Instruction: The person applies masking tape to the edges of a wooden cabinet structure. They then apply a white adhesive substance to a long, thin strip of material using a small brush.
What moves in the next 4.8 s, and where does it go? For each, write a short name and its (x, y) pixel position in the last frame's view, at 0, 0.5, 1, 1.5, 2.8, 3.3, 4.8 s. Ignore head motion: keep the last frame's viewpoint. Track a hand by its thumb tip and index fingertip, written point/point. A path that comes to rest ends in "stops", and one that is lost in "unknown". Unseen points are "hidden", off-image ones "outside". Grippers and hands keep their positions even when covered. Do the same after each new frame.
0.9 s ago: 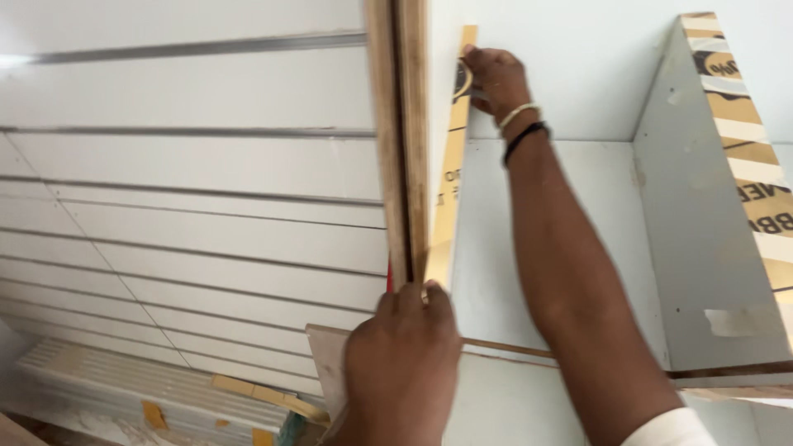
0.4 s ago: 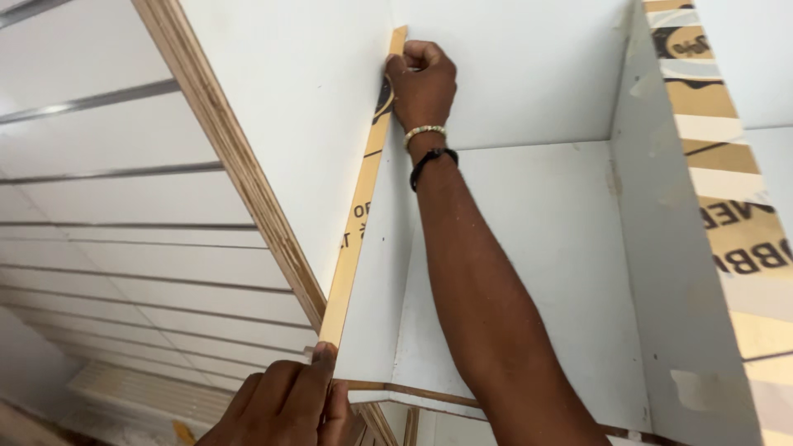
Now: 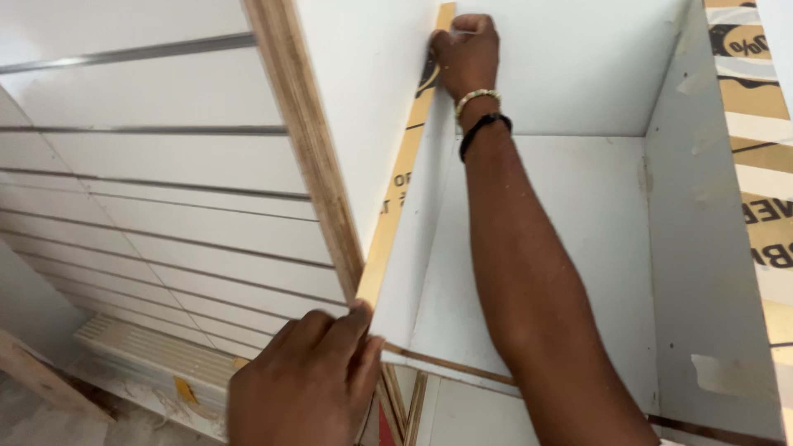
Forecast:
long yellow printed laminate strip: (399, 183) (389, 259) (369, 295) (361, 294) (353, 360) (354, 355) (366, 318)
left hand: (374, 345)/(358, 308) (367, 347)/(350, 355) (375, 371)/(348, 360) (346, 363)/(346, 326) (361, 318)/(348, 289) (360, 327)/(348, 278) (351, 345)/(347, 265)
right hand: (437, 35)/(454, 24) (423, 110)/(428, 103) (391, 243)/(393, 199) (385, 251)/(378, 209) (323, 385)/(381, 283) (328, 367)/(371, 291) (349, 371)/(352, 403)

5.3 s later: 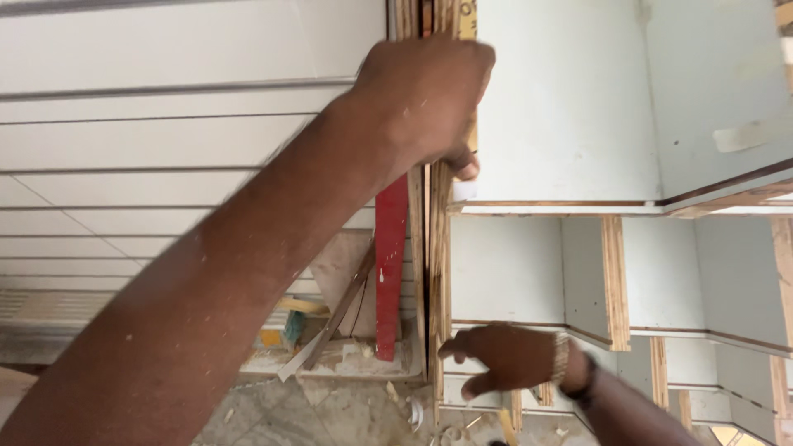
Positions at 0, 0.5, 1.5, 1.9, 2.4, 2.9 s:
long yellow printed laminate strip: (470, 124) (449, 7) (456, 15) (458, 16) (457, 8) (457, 9)
left hand: (470, 176)/(458, 104) (491, 180)/(447, 155) (464, 165)/(467, 169) (468, 166)/(471, 168) (458, 148)/(455, 155) (464, 153)/(464, 153)
right hand: (461, 395)/(438, 353) outside outside outside outside outside

